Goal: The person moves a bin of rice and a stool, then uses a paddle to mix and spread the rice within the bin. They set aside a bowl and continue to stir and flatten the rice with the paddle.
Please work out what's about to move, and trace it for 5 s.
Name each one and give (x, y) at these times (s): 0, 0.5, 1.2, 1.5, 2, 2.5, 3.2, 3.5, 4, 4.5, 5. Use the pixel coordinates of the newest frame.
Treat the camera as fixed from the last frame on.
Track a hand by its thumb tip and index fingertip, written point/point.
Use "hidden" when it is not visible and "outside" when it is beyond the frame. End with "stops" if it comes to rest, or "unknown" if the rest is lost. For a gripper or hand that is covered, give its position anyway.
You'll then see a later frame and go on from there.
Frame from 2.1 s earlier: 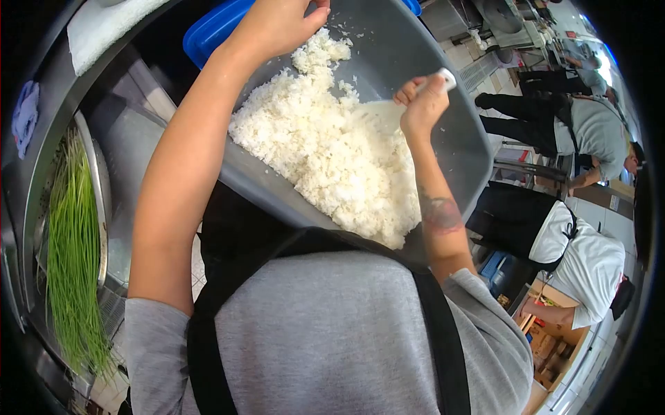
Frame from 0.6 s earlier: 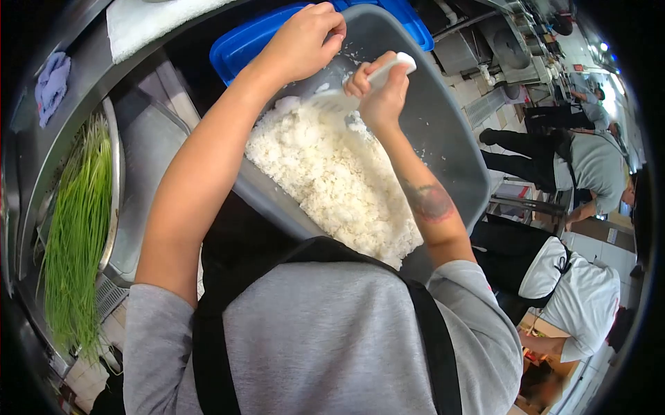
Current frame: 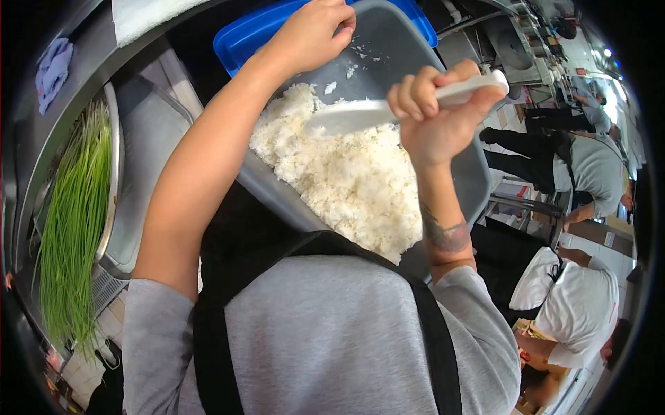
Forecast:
white slotted rice paddle: (400, 106) (384, 129) (362, 101) (335, 149) (374, 146) (400, 179) (415, 169) (384, 147) (397, 132) (411, 130) (405, 133)
right hand: (498, 94)/(437, 84) (447, 82)/(399, 93) (430, 79)/(378, 78) (356, 97)/(337, 125) (378, 118)/(360, 143) (431, 168)/(406, 171) (455, 139)/(428, 147) (432, 141)/(400, 144) (436, 116)/(402, 126) (468, 118)/(426, 115) (444, 109)/(412, 120)

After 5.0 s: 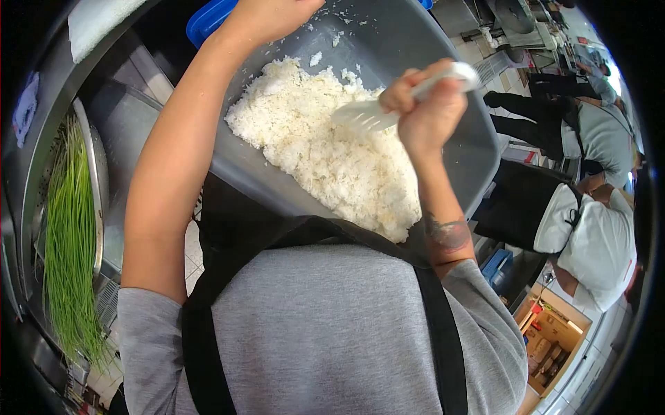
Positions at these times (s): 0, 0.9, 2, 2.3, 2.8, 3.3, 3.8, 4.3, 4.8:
white slotted rice paddle: (399, 102) (416, 117) (328, 63) (328, 111) (425, 136) (391, 132) (397, 134) (388, 131) (329, 115)
gray plastic bin of rice: (354, 116) (357, 117) (361, 124) (356, 124) (358, 131) (352, 126) (347, 125) (344, 124) (343, 121)
right hand: (445, 73)/(407, 86) (453, 61)/(427, 79) (380, 12)/(342, 25) (368, 53)/(332, 84) (515, 118)/(458, 108) (440, 82)/(394, 92) (435, 79)/(405, 98) (405, 69)/(388, 98) (337, 65)/(326, 97)

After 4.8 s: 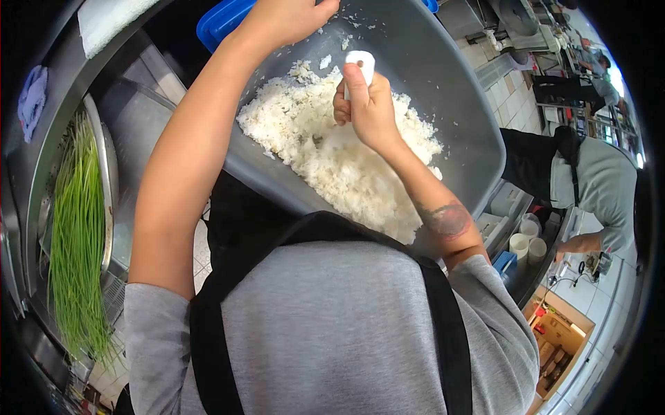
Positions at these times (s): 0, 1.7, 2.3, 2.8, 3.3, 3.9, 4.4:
white slotted rice paddle: (349, 109) (341, 110) (383, 108) (436, 129) (400, 163) (383, 61) (421, 154)
gray plastic bin of rice: (363, 114) (363, 120) (366, 120) (381, 126) (383, 128) (381, 123) (381, 121)
right hand: (357, 61)/(345, 92) (335, 62)/(331, 94) (396, 42)/(377, 75) (492, 98)/(462, 105) (405, 115)/(401, 134) (396, 14)/(391, 30) (415, 111)/(414, 125)

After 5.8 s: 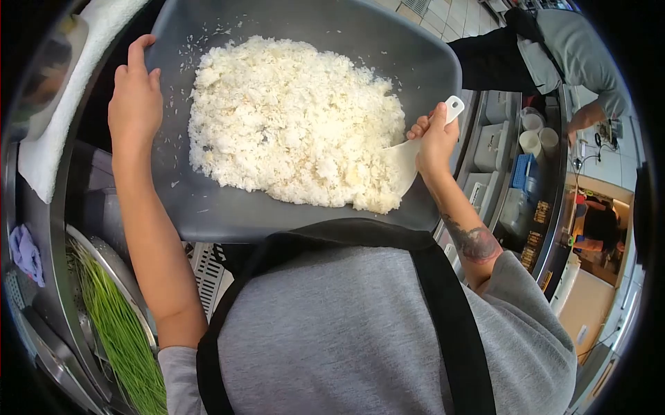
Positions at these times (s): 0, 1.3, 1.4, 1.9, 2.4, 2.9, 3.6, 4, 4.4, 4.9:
white slotted rice paddle: (416, 147) (326, 119) (330, 101) (359, 112) (374, 108) (384, 118) (333, 135) (302, 130) (303, 93) (304, 103)
gray plastic bin of rice: (303, 114) (292, 119) (291, 122) (298, 123) (299, 124) (300, 128) (298, 130) (288, 132) stops
left hand: (153, 68)/(148, 40) (149, 72)/(143, 47) (153, 71)/(144, 43) (153, 67)/(146, 42) (128, 83)/(120, 67) (152, 68)/(146, 44) (137, 81)/(127, 63) (154, 76)/(145, 51) stops
right hand: (439, 102)/(433, 112) (326, 67)/(321, 93) (343, 42)/(328, 73) (375, 55)/(358, 83) (414, 50)/(386, 71) (402, 56)/(387, 81) (355, 61)/(335, 82) (295, 86)/(294, 102) (334, 18)/(298, 47) (300, 47)/(295, 71)

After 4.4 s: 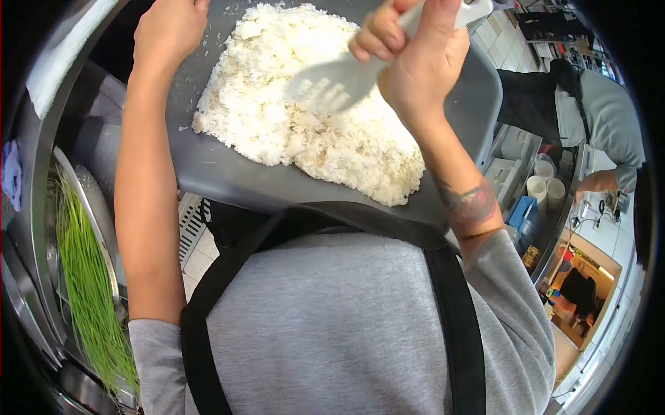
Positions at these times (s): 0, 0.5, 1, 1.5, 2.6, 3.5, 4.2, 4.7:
white slotted rice paddle: (374, 60) (363, 72) (348, 83) (357, 84) (351, 47) (317, 112) (334, 94) (321, 101)
right hand: (438, 1)/(383, 13) (381, 16)/(364, 37) (349, 36)/(341, 59) (352, 25)/(347, 46) outside/(352, 4) (308, 72)/(302, 84) (327, 28)/(320, 54) (295, 54)/(298, 70)

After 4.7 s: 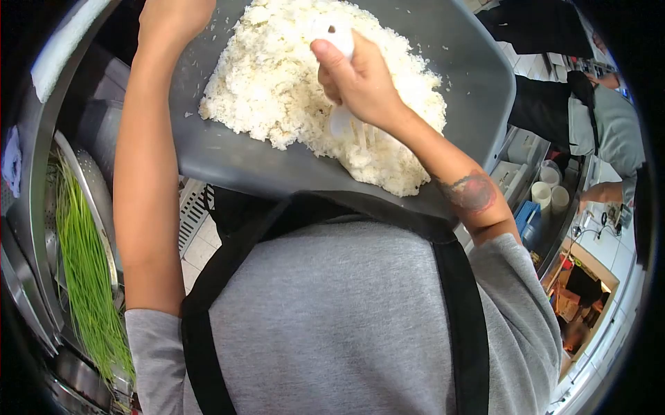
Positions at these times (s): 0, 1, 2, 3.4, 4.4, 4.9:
white slotted rice paddle: (339, 91) (343, 108) (361, 64) (431, 108) outside (431, 35)
gray plastic bin of rice: (338, 91) (338, 95) (342, 81) (346, 67) (355, 75) (358, 78)
right hand: (315, 40)/(316, 57) (327, 48)/(323, 59) (337, 14)/(334, 25) (455, 75)/(438, 89) unknown

